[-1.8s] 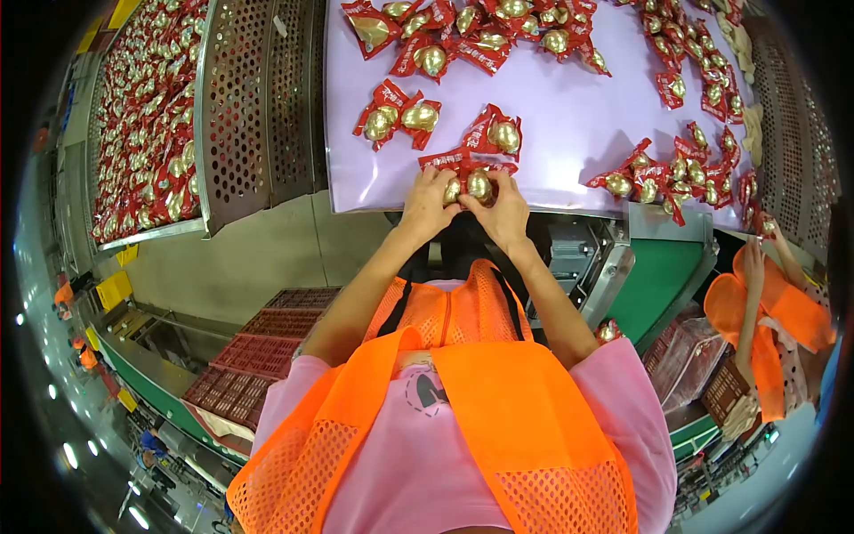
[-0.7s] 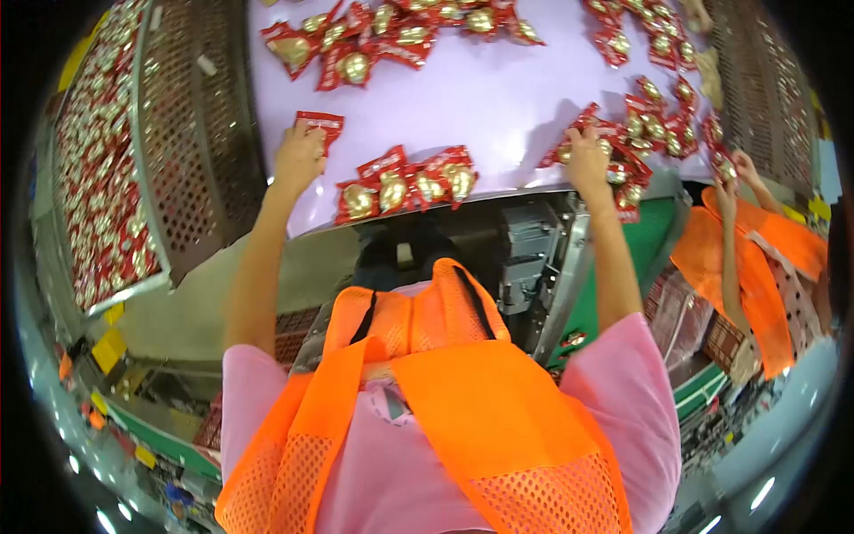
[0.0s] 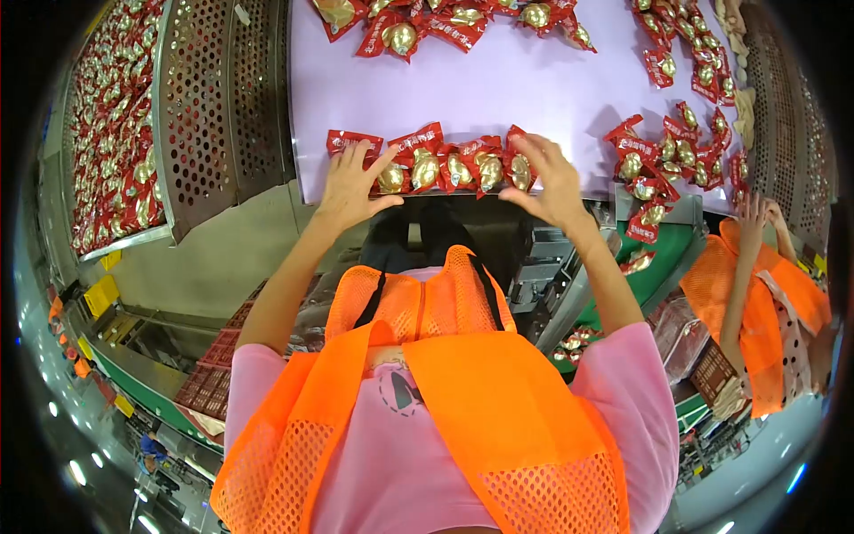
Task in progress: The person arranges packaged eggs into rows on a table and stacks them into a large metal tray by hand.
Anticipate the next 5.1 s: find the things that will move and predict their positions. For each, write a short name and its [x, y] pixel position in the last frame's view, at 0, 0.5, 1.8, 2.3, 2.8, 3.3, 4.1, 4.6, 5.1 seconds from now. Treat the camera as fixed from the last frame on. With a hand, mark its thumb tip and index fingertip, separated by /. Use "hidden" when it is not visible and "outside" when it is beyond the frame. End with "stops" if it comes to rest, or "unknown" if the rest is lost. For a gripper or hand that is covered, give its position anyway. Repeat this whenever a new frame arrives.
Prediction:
row of red and gold egg packets: [438, 167] [436, 164] [444, 127] [89, 157] [130, 156] [131, 156] hidden hidden hidden
heap of red and gold egg packets: [651, 167] [651, 167] [651, 167] [651, 167] [651, 167] [651, 167] [660, 197] [557, 47] [477, 42]
left hand: [396, 199]/[393, 144] [406, 191]/[421, 152] [431, 153]/[445, 111] [87, 193]/[75, 151] [124, 186]/[123, 146] [130, 188]/[122, 136] [636, 231]/[676, 232] [561, 72]/[591, 39] [429, 71]/[447, 45]
right hand: [502, 187]/[521, 137] [457, 187]/[448, 147] [476, 152]/[465, 106] [109, 160]/[74, 138] [136, 169]/[129, 138] [137, 180]/[134, 130] [653, 242]/[690, 226] [588, 64]/[625, 44] [532, 79]/[566, 51]

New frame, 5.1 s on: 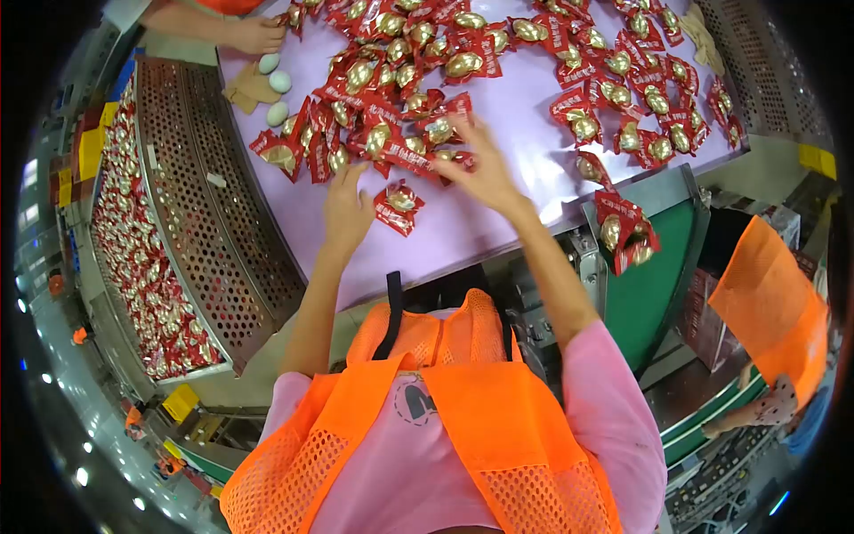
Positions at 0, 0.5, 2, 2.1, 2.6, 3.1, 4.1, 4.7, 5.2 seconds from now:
row of red and gold egg packets: hidden hidden [387, 253] [388, 251] [397, 270] [400, 265] [400, 266] [401, 267] [377, 244]
red and gold egg packet: hidden hidden [551, 190] [551, 190] [551, 190] [506, 188] [476, 230] [460, 234] [441, 226]
left hand: [365, 194]/[367, 165] [406, 239]/[383, 230] [365, 280]/[355, 256] [364, 274]/[358, 250] [389, 298]/[392, 265] [420, 152]/[408, 128] [363, 292]/[348, 269] [395, 296]/[389, 259] [377, 267]/[367, 229]
right hand: [443, 165]/[465, 116] [581, 182]/[594, 155] [418, 277]/[409, 249] [416, 272]/[407, 247] [420, 291]/[405, 265] [499, 203]/[511, 188] [474, 221]/[476, 195] [433, 277]/[410, 251] [409, 258]/[390, 226]

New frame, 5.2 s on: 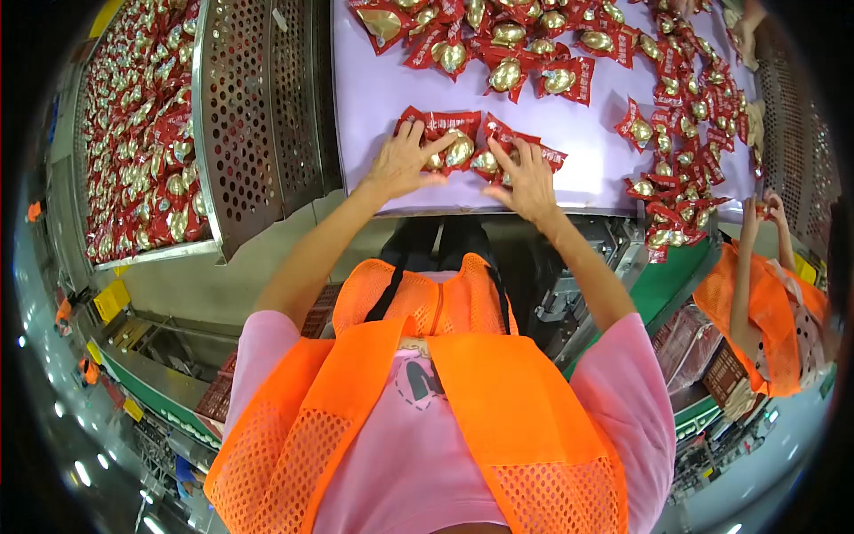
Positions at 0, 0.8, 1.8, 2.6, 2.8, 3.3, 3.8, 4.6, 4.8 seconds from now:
row of red and gold egg packets: [474, 151] [467, 155] [79, 241] [87, 249] [87, 249] hidden hidden hidden hidden
heap of red and gold egg packets: hidden hidden hidden [680, 222] [680, 222] [680, 222] [694, 176] [650, 34] [641, 36]
left hand: [443, 180]/[458, 133] [459, 170]/[471, 140] [101, 230]/[93, 207] [119, 250]/[109, 207] [100, 240]/[89, 197] [593, 248]/[650, 241] [645, 181]/[675, 168] [441, 133]/[437, 97] [429, 161]/[429, 129]
right hand: [487, 181]/[489, 140] [498, 179]/[498, 142] [108, 224]/[98, 206] [124, 259]/[107, 215] [111, 286]/[87, 249] [640, 264]/[673, 278] [665, 212]/[705, 211] [639, 47]/[666, 44] [529, 102]/[535, 77]

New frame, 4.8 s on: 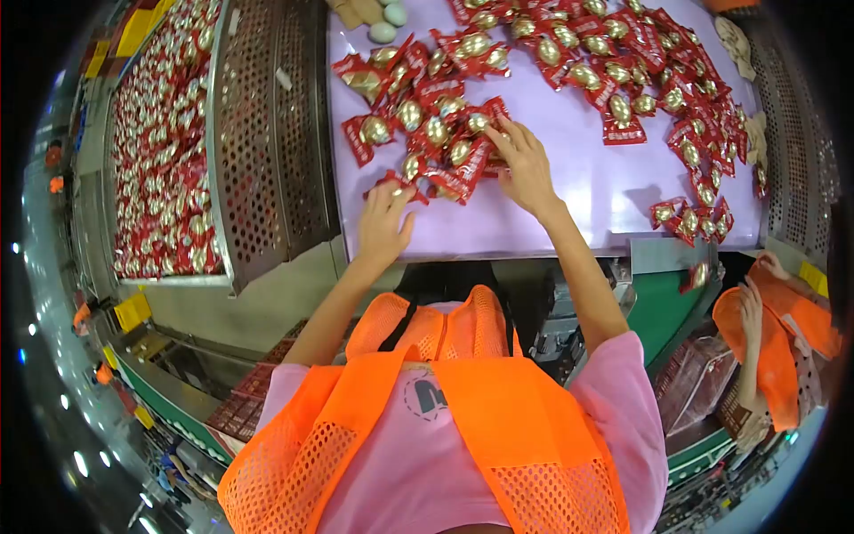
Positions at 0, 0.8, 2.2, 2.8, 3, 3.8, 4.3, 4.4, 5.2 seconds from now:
red and gold egg packet: hidden [482, 152] [482, 152] [521, 214] [512, 233] [508, 223] [514, 207] [517, 206] hidden
red and gold egg packet: hidden hidden [435, 131] [412, 166] [368, 243] hidden hidden hidden hidden
left hand: [412, 213]/[408, 185] [405, 220]/[405, 197] [413, 257]/[423, 226] [402, 181]/[412, 154] [367, 248]/[385, 222] [411, 260]/[421, 226] [416, 247]/[433, 214] [418, 245]/[434, 211] [436, 257]/[442, 221]
right hand: [502, 152]/[504, 128] [441, 248]/[439, 228] [477, 247]/[479, 223] [519, 236]/[513, 217] [499, 256]/[505, 225] [468, 264]/[456, 225] [480, 240]/[455, 212] [481, 237]/[456, 211] [464, 246]/[453, 214]

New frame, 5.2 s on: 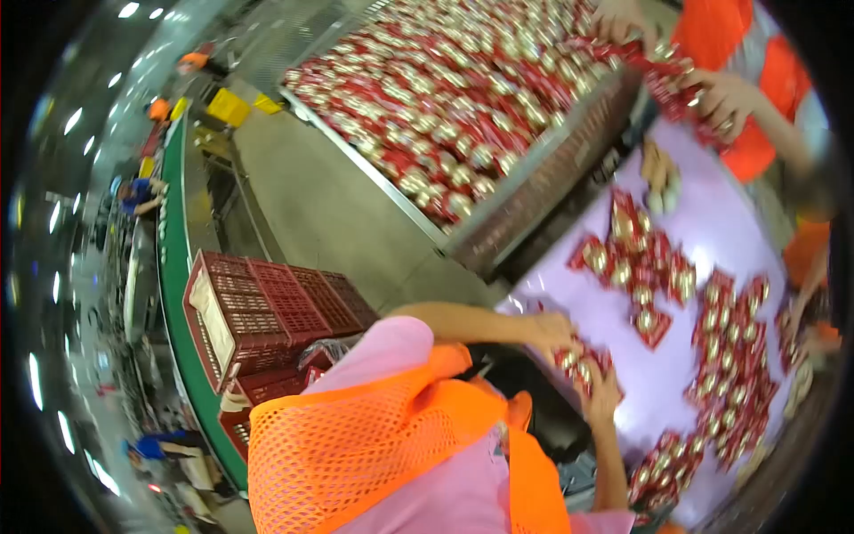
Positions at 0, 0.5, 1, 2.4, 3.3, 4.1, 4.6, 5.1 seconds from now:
row of red and gold egg packets: [578, 364] [484, 309] [305, 86] [312, 69] [318, 74] [328, 82] [330, 82] hidden
left hand: [550, 371]/[576, 354] [451, 319]/[494, 283] [295, 108]/[310, 78] [299, 80]/[324, 63] [310, 75]/[326, 60] [328, 82]/[343, 71] [324, 86]/[342, 72] [354, 114]/[373, 100]
right hand: [576, 382]/[591, 359] [483, 347]/[516, 308] [316, 98]/[315, 72] [296, 85]/[322, 66] [325, 87]/[335, 69] [322, 92]/[340, 71] [318, 93]/[337, 75] [360, 114]/[376, 101]

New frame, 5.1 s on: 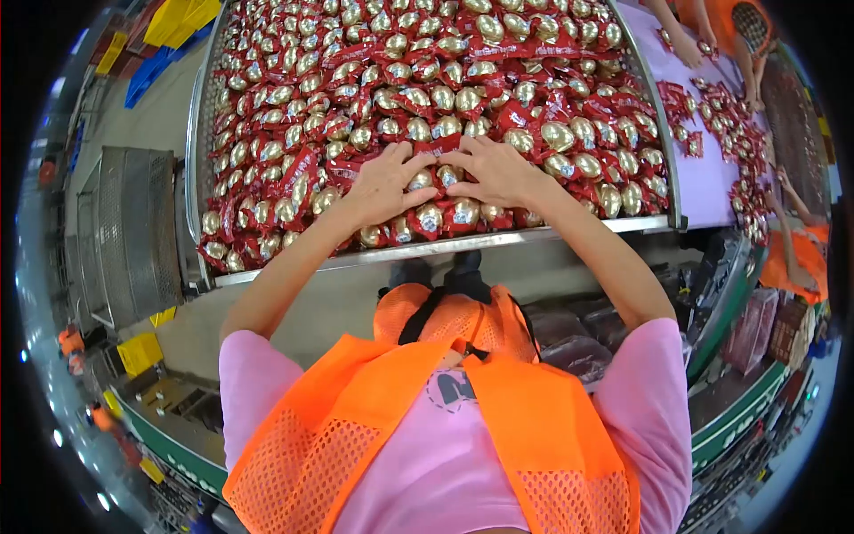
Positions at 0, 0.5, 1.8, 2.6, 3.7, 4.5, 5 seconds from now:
heap of red and gold egg packets: hidden hidden [743, 208] [743, 208] [739, 210] [708, 117] [704, 119]
left hand: [436, 198]/[435, 161] [344, 202]/[349, 155] [428, 134]/[448, 82] unknown
right hand: [455, 190]/[447, 157] [456, 204]/[451, 150] [497, 181]/[516, 130] unknown

